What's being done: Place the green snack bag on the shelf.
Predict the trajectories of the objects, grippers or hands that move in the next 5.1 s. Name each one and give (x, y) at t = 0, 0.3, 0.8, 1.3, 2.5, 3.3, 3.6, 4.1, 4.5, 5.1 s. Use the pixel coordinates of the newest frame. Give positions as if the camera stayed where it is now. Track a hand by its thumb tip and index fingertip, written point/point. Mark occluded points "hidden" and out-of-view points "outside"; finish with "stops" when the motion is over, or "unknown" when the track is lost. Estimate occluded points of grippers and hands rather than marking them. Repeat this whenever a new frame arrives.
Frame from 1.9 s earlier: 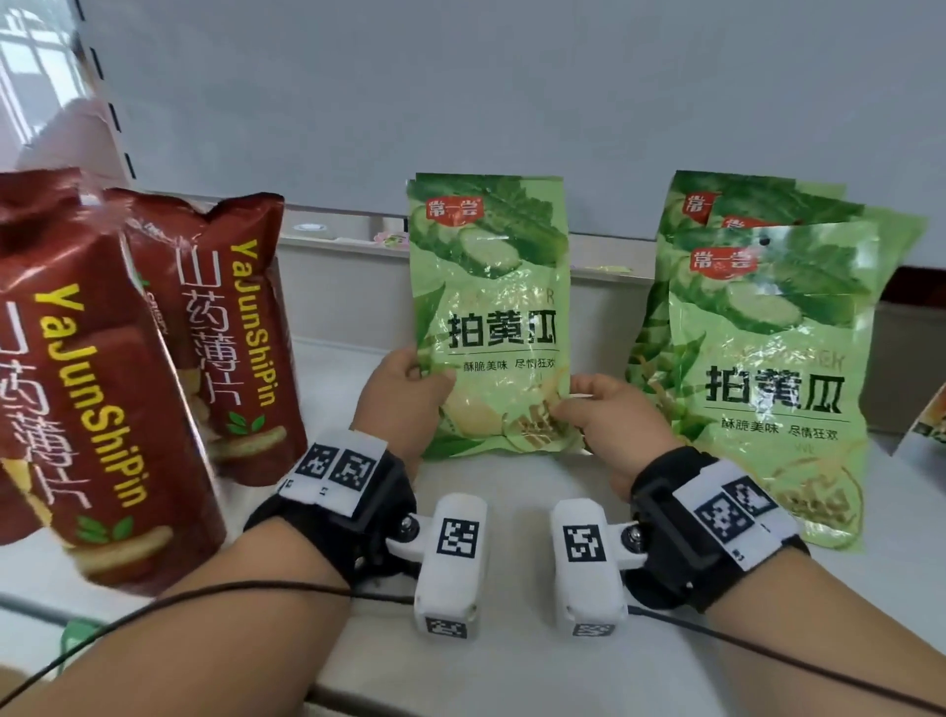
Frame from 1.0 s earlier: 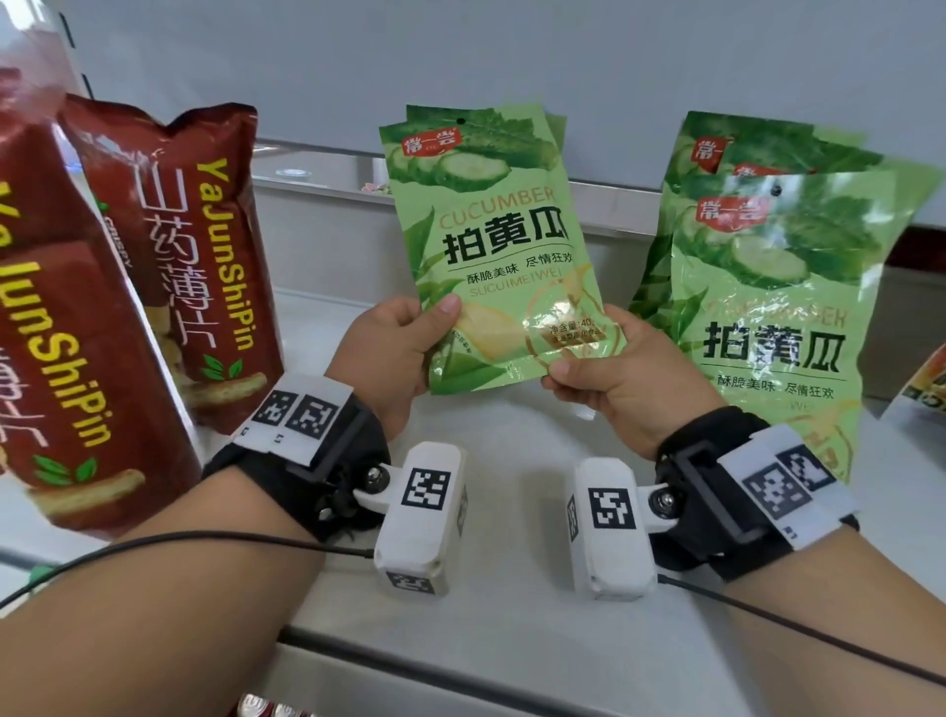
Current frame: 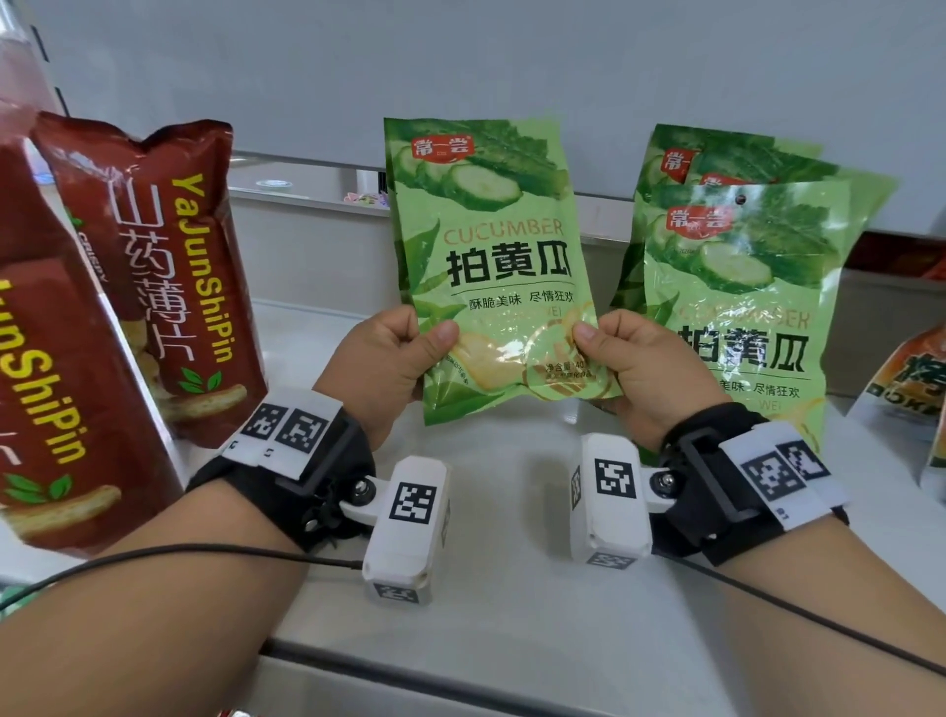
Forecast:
green cucumber snack bag: (495, 269) (508, 309) (512, 323) (520, 296) (573, 268) (553, 220) (523, 241) (509, 230) (505, 212) (592, 248)
left hand: (455, 325)/(437, 345) (464, 330)/(468, 318) (475, 324)/(488, 315) (440, 203)/(461, 218) (470, 247)/(498, 252) (504, 333)/(507, 313) (488, 312)/(493, 298) (468, 291)/(479, 287) (456, 283)/(475, 280) (410, 226)/(470, 270)
right hand: (567, 326)/(588, 340) (561, 338)/(565, 334) (588, 279)/(593, 277) (602, 275)/(616, 266) (589, 295)/(577, 289) (604, 303)/(595, 295) (594, 315)/(582, 319) (565, 324)/(565, 305) (557, 326)/(575, 310) (543, 325)/(551, 293)

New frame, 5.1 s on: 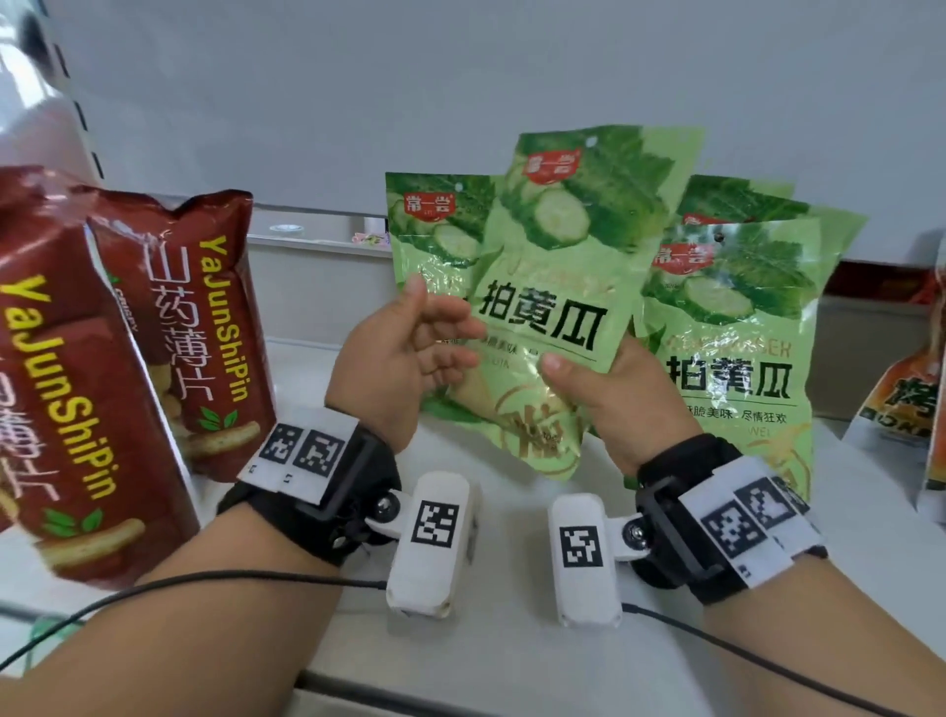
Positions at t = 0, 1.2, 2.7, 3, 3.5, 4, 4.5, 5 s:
green cucumber snack bag: (569, 296) (455, 450) stops
green cucumber snack bag: (439, 266) (544, 222) (530, 280) (477, 280) (485, 289) (465, 262) (552, 263) (502, 286)
left hand: (410, 273)/(465, 311) (445, 279)/(448, 284) (477, 333)/(494, 340) (430, 311)/(456, 325) (475, 365)/(470, 313) (469, 354)/(452, 291) (462, 311)/(464, 302) (478, 340)/(473, 324)
right hand: (536, 359)/(543, 329) (589, 247)/(583, 254) (568, 313)/(562, 310) (522, 384)/(524, 360) (524, 407)/(528, 355) (544, 367)/(578, 334) (538, 373)/(547, 341) (532, 397)/(547, 345)

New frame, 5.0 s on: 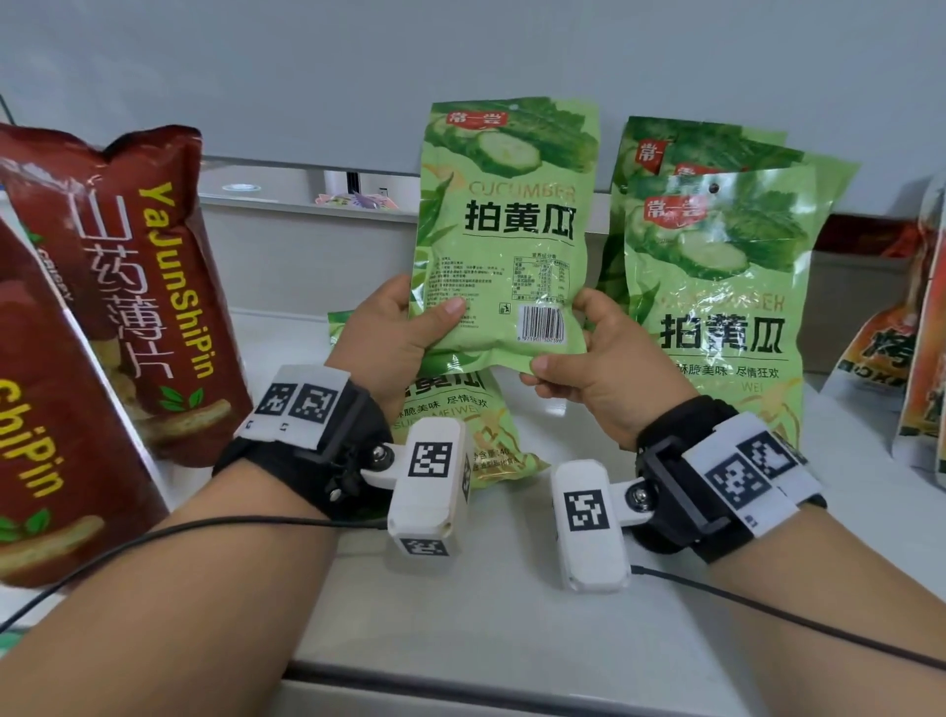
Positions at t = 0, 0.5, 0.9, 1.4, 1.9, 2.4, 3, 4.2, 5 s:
green cucumber snack bag: (503, 237) (501, 257) (527, 252) (618, 238) (664, 239) (620, 214) (620, 261) (609, 363) (609, 363)
green cucumber snack bag: (715, 308) (715, 308) (715, 308) (715, 308) (715, 308) (715, 308) (715, 308) (671, 315) (699, 313)
left hand: (467, 303)/(460, 286) (461, 286)/(470, 282) (466, 282)/(480, 268) (508, 217)/(531, 207) (510, 235)/(548, 172) (473, 135)/(507, 113) (474, 266)/(450, 244) (644, 282)/(600, 258) (659, 237)/(683, 249)
right hand: (525, 362)/(540, 306) (535, 335)/(533, 309) (546, 325)/(546, 292) (625, 242)/(622, 229) (659, 218)/(692, 166) (638, 230)/(678, 227) (603, 262)/(610, 213) (792, 287)/(816, 256) (810, 284)/(800, 277)

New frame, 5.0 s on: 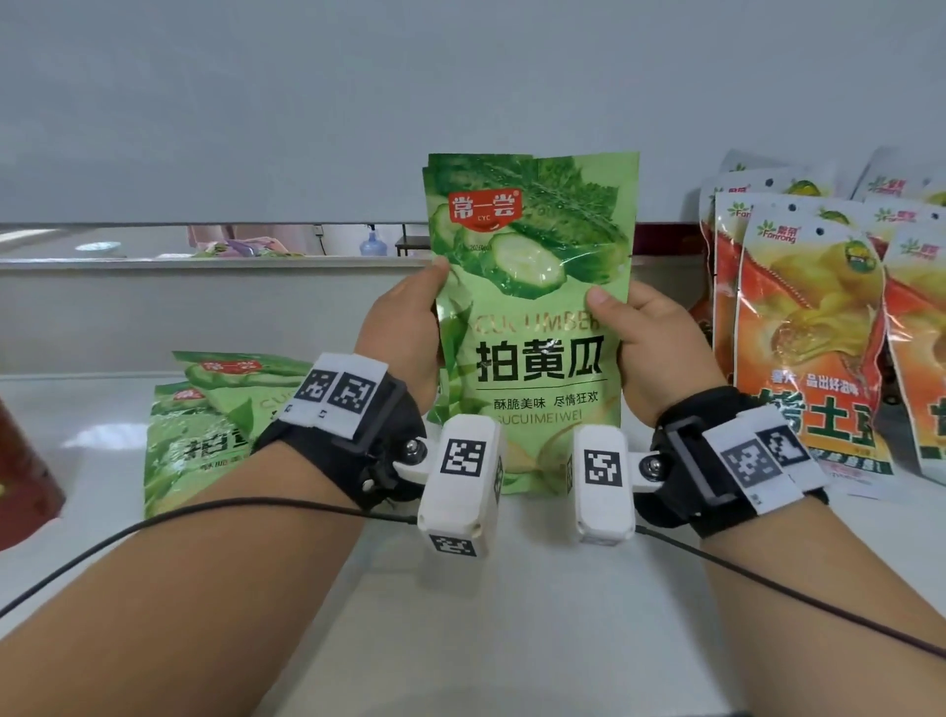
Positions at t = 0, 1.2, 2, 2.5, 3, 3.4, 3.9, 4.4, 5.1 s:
green cucumber snack bag: (532, 325) (524, 247) (489, 238) (523, 200) (569, 236) (517, 239) (507, 272) (521, 291) (545, 336)
left hand: (446, 264)/(473, 273) (459, 311)/(476, 328) (418, 318)/(440, 337) (418, 294)/(444, 329) (457, 299)/(430, 279) (444, 351)/(437, 315) (445, 327)/(448, 313) (446, 324)/(454, 295) (449, 300)/(471, 287)
right hand: (582, 294)/(568, 289) (583, 300)/(582, 315) (539, 377)/(538, 343) (531, 328)/(545, 307) (526, 373)/(518, 315) (522, 360)/(535, 326) (524, 358)/(521, 329) (541, 337)/(541, 313) (589, 283)/(590, 265)

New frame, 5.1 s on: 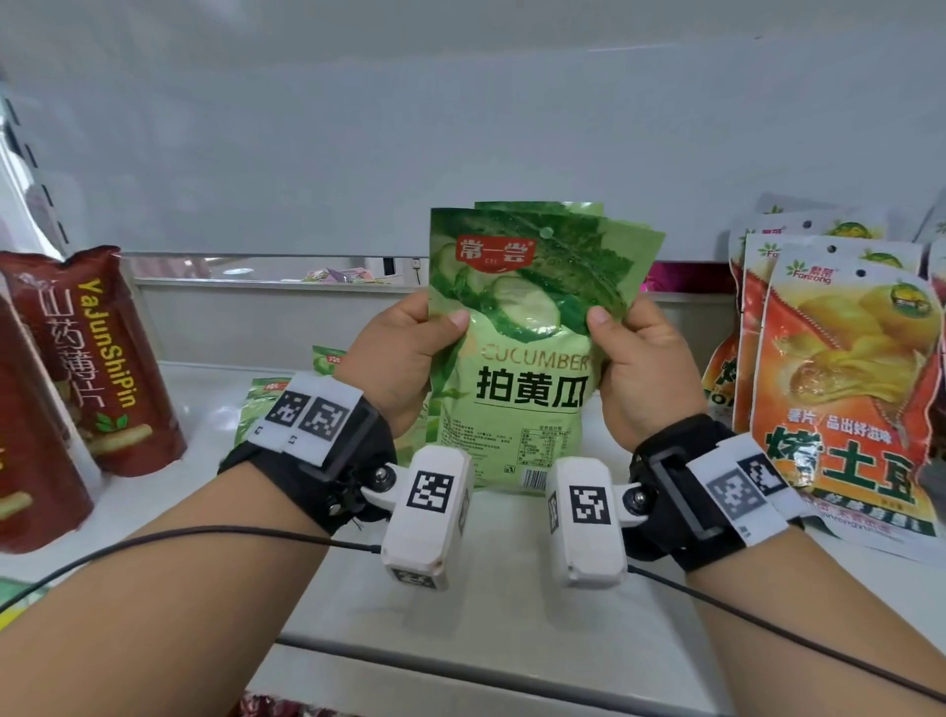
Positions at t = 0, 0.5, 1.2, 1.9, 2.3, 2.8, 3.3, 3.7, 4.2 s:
green cucumber snack bag: (520, 349) (449, 319) (406, 388) (396, 417) stops
green cucumber snack bag: (633, 259) (633, 259) (633, 259) (555, 333) (581, 321) (613, 356) (619, 354) (633, 321) (587, 328)
left hand: (461, 319)/(476, 309) (382, 275)/(426, 275) (378, 386)/(357, 361) (445, 328)/(437, 313) (505, 262)/(517, 268) (525, 279)/(544, 265) (537, 332)/(548, 334) (553, 363)/(559, 371) (529, 358)/(519, 376)
right hand: (583, 311)/(578, 295) (490, 351)/(498, 335) (503, 341)/(529, 304) (585, 333)/(574, 334) (629, 312)/(613, 305) (657, 326)/(643, 324) (632, 361)/(624, 353) (641, 363)/(641, 352) (658, 363)/(650, 368)

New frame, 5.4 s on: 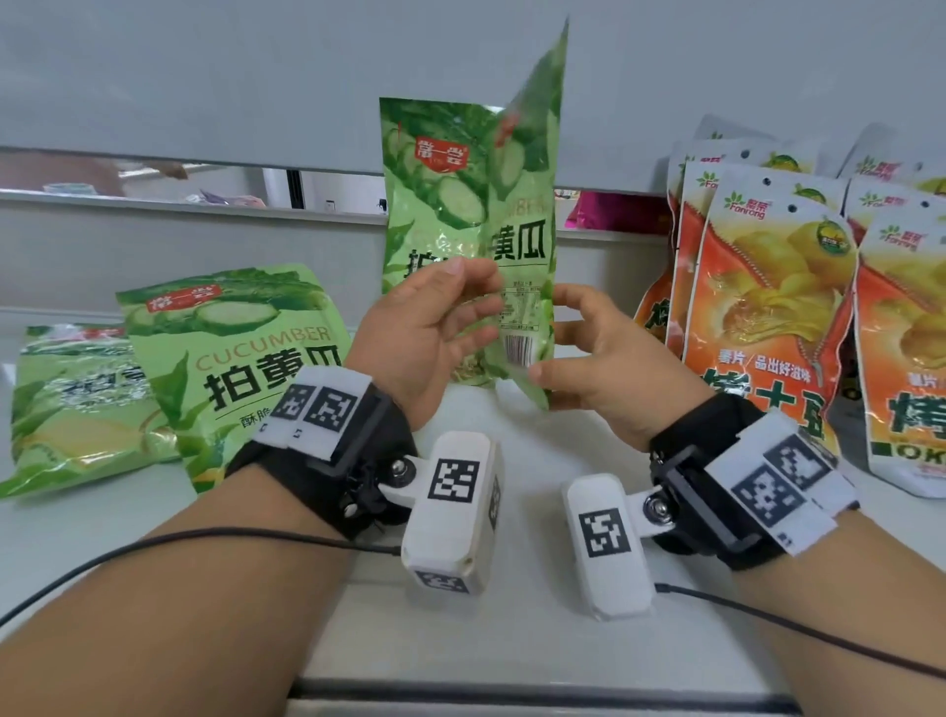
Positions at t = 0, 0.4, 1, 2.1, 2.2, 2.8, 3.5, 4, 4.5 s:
green cucumber snack bag: (525, 237) (499, 226) (510, 251) (605, 258) (602, 259) (613, 211) (534, 404) stops
green cucumber snack bag: (443, 229) (443, 229) (443, 229) hidden hidden hidden (455, 236) (503, 225) (575, 267)
left hand: (457, 264)/(484, 269) (471, 301)/(432, 293) (489, 304)/(478, 293) (445, 219)/(428, 223) (433, 221)/(440, 220) (249, 97)/(431, 180) (315, 192)/(386, 248) (400, 175)/(424, 207) (511, 208)/(442, 179)
right hand: (519, 366)/(529, 290) (570, 337)/(536, 289) (575, 312)/(553, 299) (627, 218)/(597, 211) (618, 219)/(586, 213) (491, 277)/(483, 231) (506, 260)/(523, 246) (569, 190)/(568, 216) (668, 185)/(665, 189)

